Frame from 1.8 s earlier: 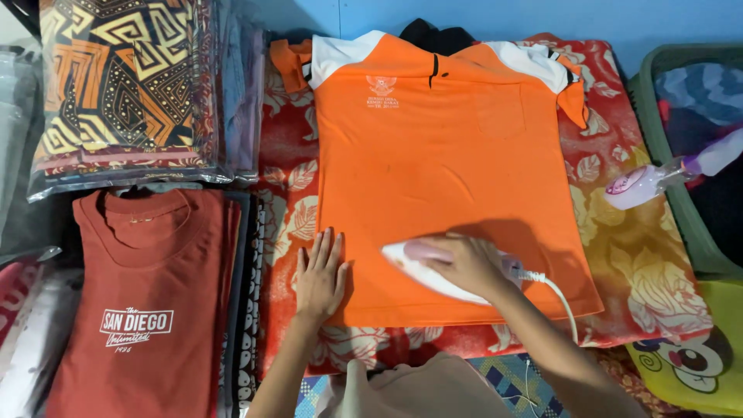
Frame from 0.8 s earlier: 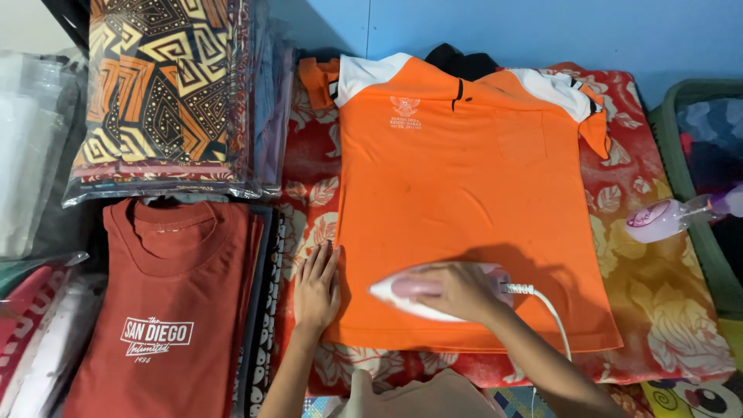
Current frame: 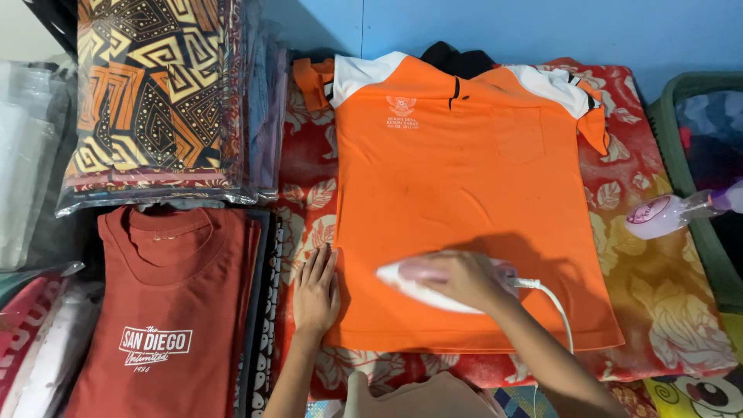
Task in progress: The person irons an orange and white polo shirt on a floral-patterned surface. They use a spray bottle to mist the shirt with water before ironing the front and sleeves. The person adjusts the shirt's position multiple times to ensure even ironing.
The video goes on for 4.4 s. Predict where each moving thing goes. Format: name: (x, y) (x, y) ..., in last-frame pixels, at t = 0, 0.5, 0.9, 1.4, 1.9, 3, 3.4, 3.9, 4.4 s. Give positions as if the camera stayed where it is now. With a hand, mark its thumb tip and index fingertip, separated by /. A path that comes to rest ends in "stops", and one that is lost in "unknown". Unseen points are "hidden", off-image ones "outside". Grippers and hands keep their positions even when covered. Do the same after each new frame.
white and pink electric iron: (447, 282) (450, 255) (431, 225) (406, 214) (408, 217) (430, 263) (430, 277) (428, 266) (416, 276)
right hand: (427, 283)/(419, 260) (429, 241)/(428, 220) (406, 210)/(407, 194) (383, 195)/(384, 180) (384, 195)/(385, 181) (408, 252)/(405, 233) (407, 265)/(404, 245) (404, 246)/(408, 226) (393, 252)/(402, 231)

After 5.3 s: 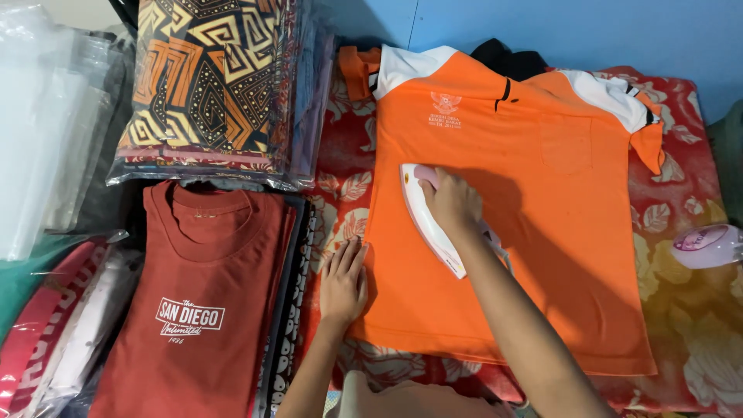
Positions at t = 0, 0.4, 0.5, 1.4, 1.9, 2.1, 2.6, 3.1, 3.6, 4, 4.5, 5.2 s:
white and pink electric iron: (446, 221) (462, 303) (489, 295) (479, 294) (471, 286) (479, 254) (520, 307) (604, 314) (603, 310) (657, 297) (658, 310) (615, 262)
left hand: (363, 268)/(368, 244) (363, 269)/(368, 245) (363, 269)/(368, 245) (363, 268)/(367, 244) (363, 268)/(367, 245) (363, 268)/(367, 245) (363, 270)/(367, 243) (383, 265)/(376, 248) (397, 262)/(385, 247) (479, 279)/(462, 249) (540, 300)/(521, 261) (542, 299)/(523, 261)
right hand: (426, 189)/(438, 174) (440, 289)/(441, 264) (472, 280)/(472, 256) (464, 277)/(475, 284) (454, 265)/(466, 276) (467, 226)/(475, 235) (522, 274)/(526, 280) (613, 296)/(618, 275) (601, 290)/(606, 269) (660, 269)/(670, 259) (660, 281)/(669, 271) (618, 234)/(628, 225)

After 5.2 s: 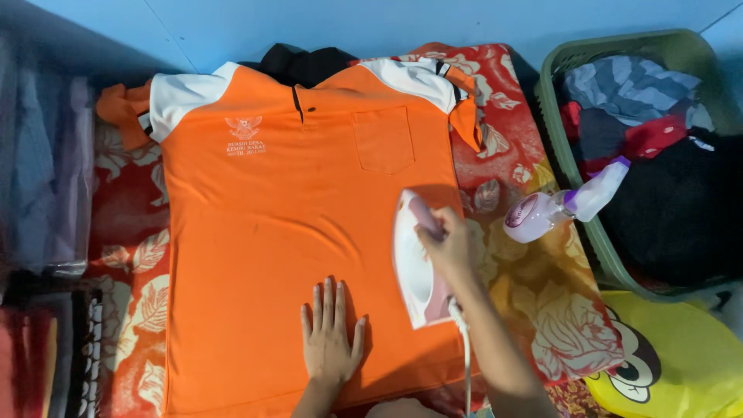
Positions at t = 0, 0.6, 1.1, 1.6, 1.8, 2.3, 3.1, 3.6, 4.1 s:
white and pink electric iron: (424, 262) (441, 210) (453, 244) (484, 328) (459, 352) (423, 351) (387, 310) (359, 284) (332, 269)
left hand: (365, 321)/(338, 285) (364, 318)/(337, 283) (363, 319)/(336, 284) (341, 330)/(312, 295) (279, 335)/(247, 305) (205, 354)/(178, 324) (198, 353)/(172, 323) stops
right hand: (421, 233)/(430, 219) (443, 174)/(454, 160) (451, 213)/(460, 197) (482, 301)/(493, 283) (456, 328)/(462, 307) (407, 340)/(406, 317) (373, 287)/(384, 268) (339, 253)/(351, 239) (310, 241)/(321, 231)

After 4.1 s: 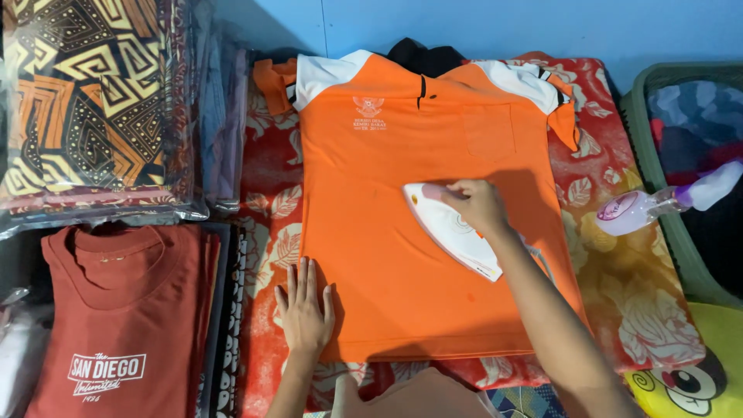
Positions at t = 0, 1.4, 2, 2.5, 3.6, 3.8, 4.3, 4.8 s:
white and pink electric iron: (456, 230) (390, 289) (448, 298) (445, 287) (425, 288) (411, 273) (493, 253) (520, 297)
left hand: (329, 289)/(310, 261) (302, 280)/(294, 261) (294, 281)/(291, 261) (298, 283)/(291, 262) stops
right hand: (442, 202)/(447, 197) (371, 264)/(384, 277) (438, 273)/(448, 294) (438, 261)/(443, 268) (412, 265)/(426, 278) (399, 249)/(410, 263) (495, 224)/(501, 230) (524, 268)/(535, 282)

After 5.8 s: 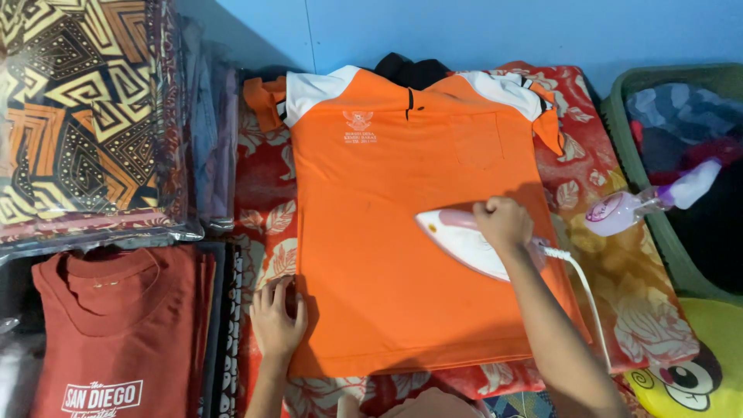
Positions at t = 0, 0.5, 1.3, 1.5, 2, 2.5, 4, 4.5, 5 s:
white and pink electric iron: (478, 242) (390, 205) (399, 208) (471, 227) (535, 255) (477, 271) (367, 331) (449, 331) (544, 296)
left hand: (299, 299)/(289, 276) (299, 296)/(289, 275) (300, 296)/(290, 275) (300, 296)/(290, 275) (300, 298)/(290, 276) (298, 299)/(288, 278) (269, 301)/(280, 290) (301, 290)/(287, 276) (354, 296)/(325, 267)
right hand: (480, 208)/(489, 221) (375, 174)/(393, 184) (373, 193)/(386, 180) (453, 198)/(470, 191) (525, 214)/(541, 213) (459, 245)/(471, 234) (341, 349)/(340, 329) (426, 339)/(426, 322) (539, 255)/(554, 260)

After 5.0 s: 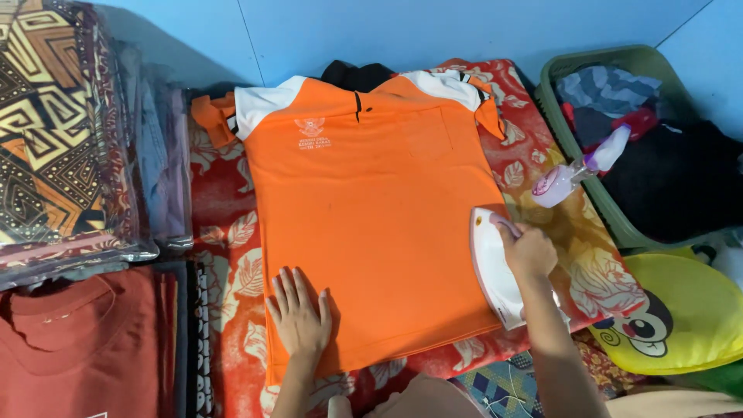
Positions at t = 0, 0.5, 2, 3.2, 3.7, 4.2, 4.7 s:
white and pink electric iron: (505, 267) (496, 266) (454, 259) (311, 247) (319, 264) (328, 296) (447, 256)
left hand: (325, 295)/(293, 271) (327, 293)/(295, 270) (321, 297)/(287, 276) (287, 327)/(253, 306) (256, 332)/(239, 311) (223, 326)/(234, 305) (297, 297)/(267, 271)
right hand: (495, 228)/(510, 232) (481, 231)/(490, 232) (436, 231)/(446, 223) (280, 230)/(290, 220) (288, 260)/(291, 245) (302, 299)/(297, 284) (434, 228)/(447, 227)

